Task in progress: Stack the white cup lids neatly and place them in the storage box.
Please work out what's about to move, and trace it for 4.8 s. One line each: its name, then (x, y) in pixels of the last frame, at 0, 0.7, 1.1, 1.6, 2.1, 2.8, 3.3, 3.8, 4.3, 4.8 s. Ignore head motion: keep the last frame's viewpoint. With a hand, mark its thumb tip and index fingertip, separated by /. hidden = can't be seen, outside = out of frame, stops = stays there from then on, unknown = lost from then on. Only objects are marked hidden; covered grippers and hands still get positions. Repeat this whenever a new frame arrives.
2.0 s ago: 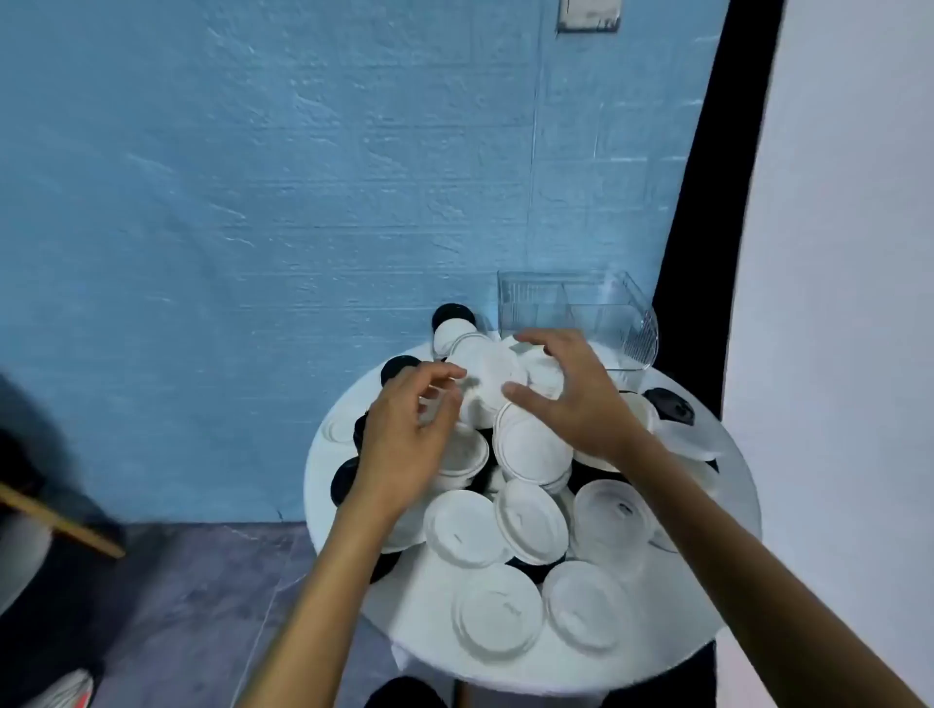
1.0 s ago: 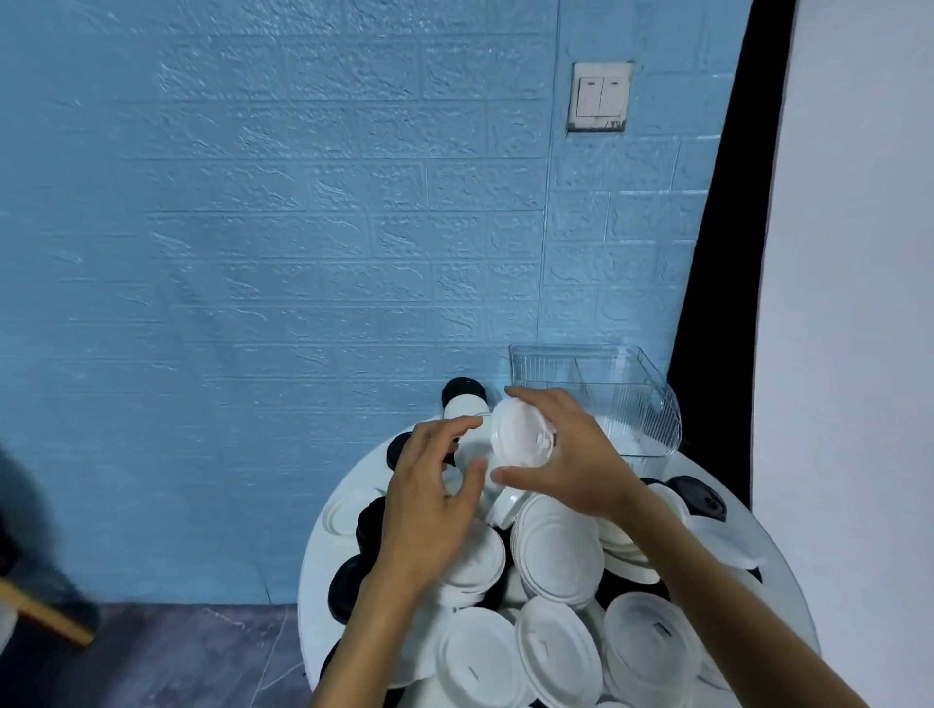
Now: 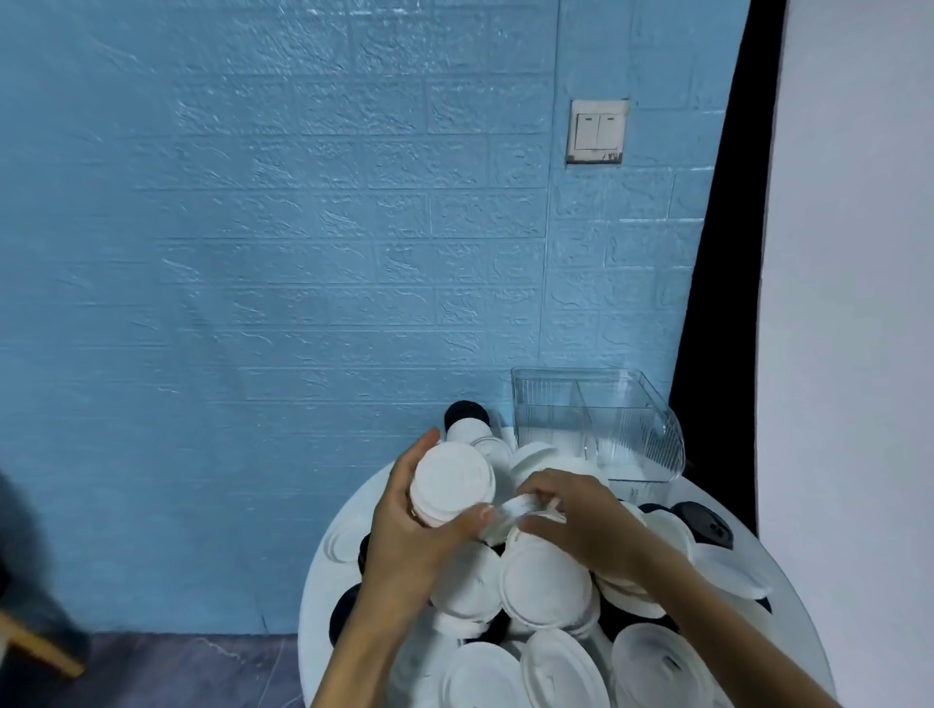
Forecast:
main stack of white cup lids: (452, 483) (460, 487) (483, 507) (494, 516) (487, 520) (501, 512) (510, 510) (518, 518) (515, 527) (525, 531)
white cup lid: (517, 508) (548, 463) (549, 406) (518, 407) (495, 474) (500, 492) hidden hidden hidden hidden
white cup lid: hidden hidden hidden hidden hidden hidden (620, 537) (601, 532) (604, 556) (533, 519)
left hand: (499, 515)/(444, 433) (497, 524)/(458, 452) (531, 538)/(481, 467) (552, 548)/(477, 453) (544, 541)/(496, 494) (565, 554)/(481, 441) (557, 552)/(502, 472) (566, 569)/(511, 478) (563, 582)/(512, 488) (573, 576)/(517, 468)
right hand: (520, 520)/(522, 509) (550, 451)/(561, 423) (548, 423)/(565, 415) (557, 420)/(541, 415) (477, 492)/(505, 487) (504, 475)/(506, 470) (613, 532)/(619, 459) (587, 575)/(600, 494) (594, 611)/(588, 492) (514, 560)/(515, 464)

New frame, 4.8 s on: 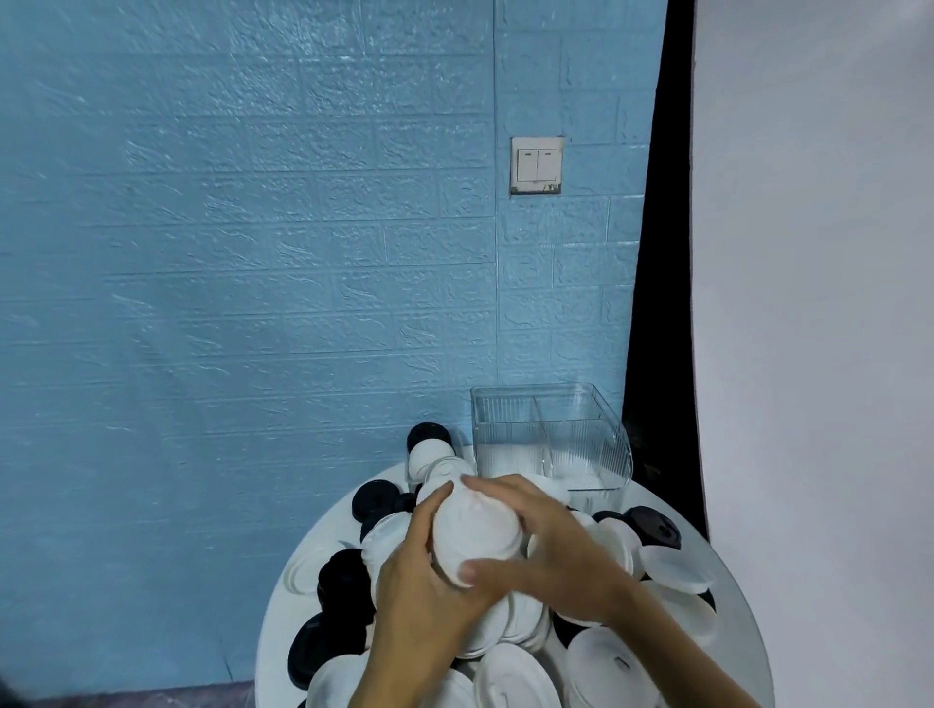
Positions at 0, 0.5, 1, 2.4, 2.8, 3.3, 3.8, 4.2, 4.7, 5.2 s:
main stack of white cup lids: (470, 543) (470, 533) (457, 532) (464, 522) (463, 528) (431, 554) (406, 580) (405, 585) (429, 589) (452, 591)
white cup lid: (544, 489) (530, 489) (520, 488) (468, 503) hidden hidden hidden hidden hidden hidden
white cup lid: (515, 679) (515, 679) (515, 679) (515, 679) (515, 679) (515, 679) (515, 679) (452, 702) (470, 572) (439, 613)
left hand: (515, 583)/(464, 484) (520, 580)/(468, 498) (509, 576)/(452, 492) (515, 556)/(444, 477) (518, 559)/(451, 474) (488, 585)/(432, 515) (474, 618)/(407, 536) (479, 620)/(406, 538) (500, 634)/(435, 534) (508, 627)/(447, 530)
right hand: (462, 573)/(464, 480) (479, 527)/(479, 460) (516, 510)/(512, 474) (451, 495)/(457, 475) (446, 516)/(450, 484) (458, 545)/(451, 512) outside outside/(498, 693) (522, 517)/(507, 513) (478, 534)/(471, 550)

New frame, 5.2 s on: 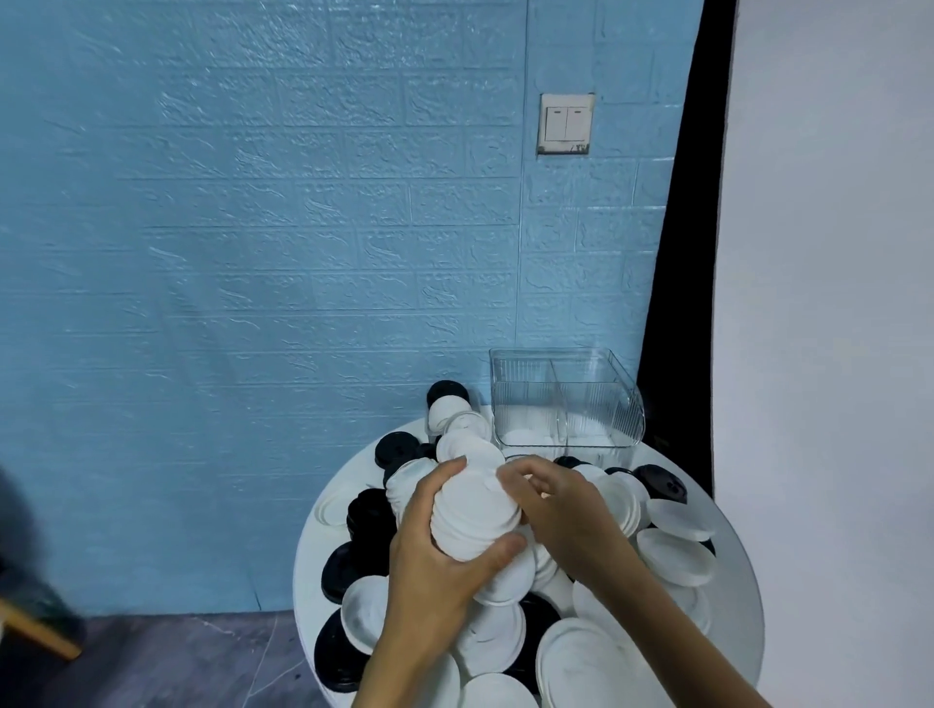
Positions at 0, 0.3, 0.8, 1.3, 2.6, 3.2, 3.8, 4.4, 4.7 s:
main stack of white cup lids: (474, 517) (462, 512) (472, 519) (475, 522) (454, 534) (464, 535) (470, 535) (474, 533) (443, 525)
white cup lid: (582, 664) (582, 664) (581, 675) (593, 614) (445, 550) hidden hidden hidden hidden
white cup lid: hidden hidden hidden (582, 699) (582, 699) (570, 682) (558, 526) (475, 501) hidden
left hand: (525, 548)/(472, 463) (511, 541)/(461, 465) (522, 547)/(469, 470) (523, 546)/(468, 471) (493, 546)/(447, 486) (505, 550)/(457, 488) (511, 558)/(464, 490) (526, 561)/(455, 458) (492, 551)/(433, 482)
right hand: (498, 471)/(492, 484) outside/(540, 567) outside/(539, 594) (550, 607)/(595, 543) (522, 629)/(527, 516) outside/(539, 652) (567, 535)/(570, 537) (477, 476)/(479, 474) (509, 559)/(514, 525)

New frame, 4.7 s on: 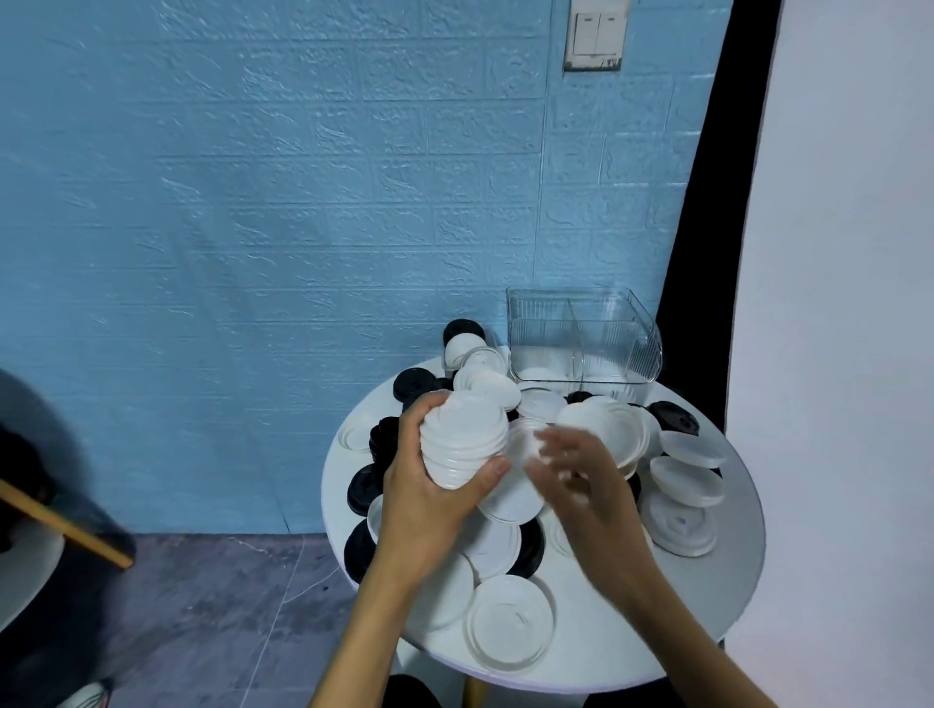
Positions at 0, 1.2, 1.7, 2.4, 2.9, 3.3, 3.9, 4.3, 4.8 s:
main stack of white cup lids: (464, 439) (489, 457) (433, 438) (431, 450) (499, 473) (507, 459) (489, 449) stops
white cup lid: (509, 622) (499, 422) hidden hidden hidden hidden hidden hidden hidden
white cup lid: (442, 588) (442, 588) (442, 588) (531, 472) (505, 428) hidden hidden hidden hidden
left hand: (510, 463)/(455, 400) (538, 489)/(479, 398) (483, 472)/(420, 393) (474, 483)/(419, 405) (541, 507)/(488, 414) (558, 509)/(480, 390) (534, 482)/(486, 406) (537, 491)/(488, 406) (538, 488)/(485, 402)
right hand: (528, 468)/(532, 440) (499, 392)/(505, 414) (518, 407)/(512, 417) (542, 467)/(548, 446) (502, 382)/(502, 403) (474, 407)/(486, 417) (573, 382)/(589, 369) (583, 438)/(621, 393) (596, 431)/(611, 387)

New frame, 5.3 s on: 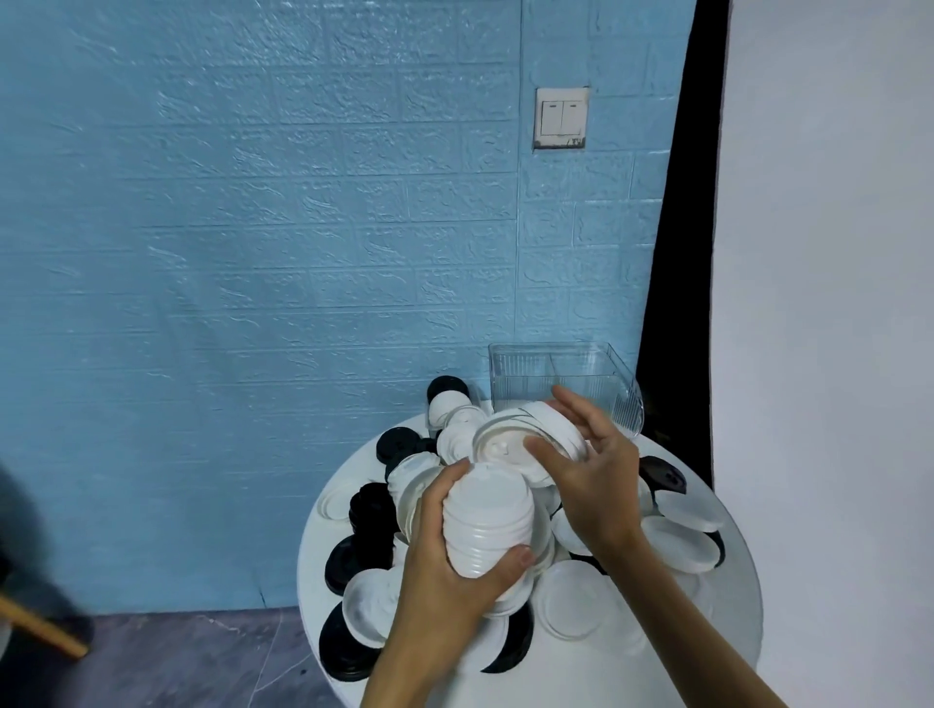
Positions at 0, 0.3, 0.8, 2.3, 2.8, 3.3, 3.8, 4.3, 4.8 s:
main stack of white cup lids: (487, 521) (479, 523) (466, 526) (464, 531) (459, 528) (450, 517) (443, 514) (454, 521) (458, 526)
short stack of white cup lids: (531, 441) (517, 446) (495, 451) (467, 460) (451, 444) (449, 436) (461, 445) (453, 451) (458, 455)
left hand: (535, 557)/(476, 465) (525, 563)/(440, 449) (507, 572)/(442, 453) (476, 504)/(450, 466) (478, 515)/(448, 467) (490, 523)/(424, 459) (465, 508)/(421, 451) (484, 520)/(432, 457) (488, 533)/(434, 458)
right hand: (527, 443)/(555, 390) (507, 458)/(524, 413) (519, 451)/(503, 412) (473, 485)/(473, 432) (451, 462)/(457, 420) (445, 443)/(455, 412) (476, 456)/(474, 413) (486, 449)/(463, 427) (480, 451)/(461, 439)

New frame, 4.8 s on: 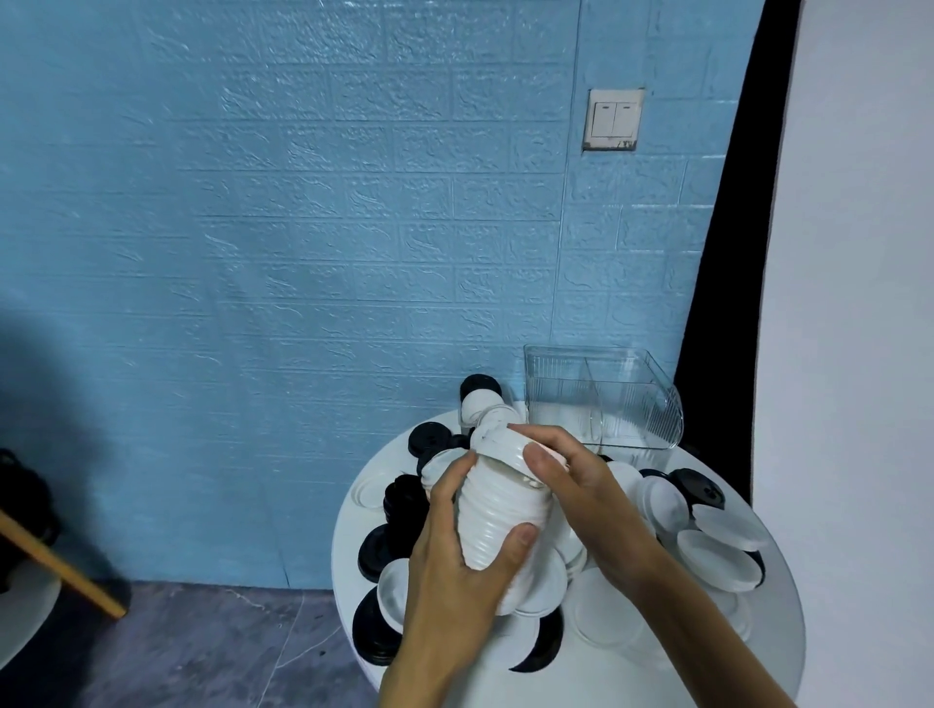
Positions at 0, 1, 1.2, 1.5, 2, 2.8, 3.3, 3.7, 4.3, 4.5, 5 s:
main stack of white cup lids: (502, 523) (516, 511) (524, 505) (529, 492) (580, 423) (633, 319) (621, 346) (618, 355) (621, 381) (621, 382) (622, 367)
left hand: (532, 532)/(480, 453) (551, 531)/(479, 435) (567, 528)/(497, 431) (565, 517)/(506, 430) (615, 445)/(568, 362) (649, 362)/(619, 283) (643, 383)/(607, 316) (639, 371)/(607, 322) (635, 376)/(611, 353) (627, 372)/(612, 353) (629, 350)/(609, 337)
right hand: (525, 449)/(504, 437) (519, 479)/(491, 445) (520, 482)/(500, 434) (547, 437)/(518, 428) (587, 403)/(557, 415) (639, 291)/(628, 312) (627, 319)/(615, 335) (625, 325)/(615, 341) (629, 359)/(625, 367) (631, 356)/(625, 363) (615, 342)/(614, 355)

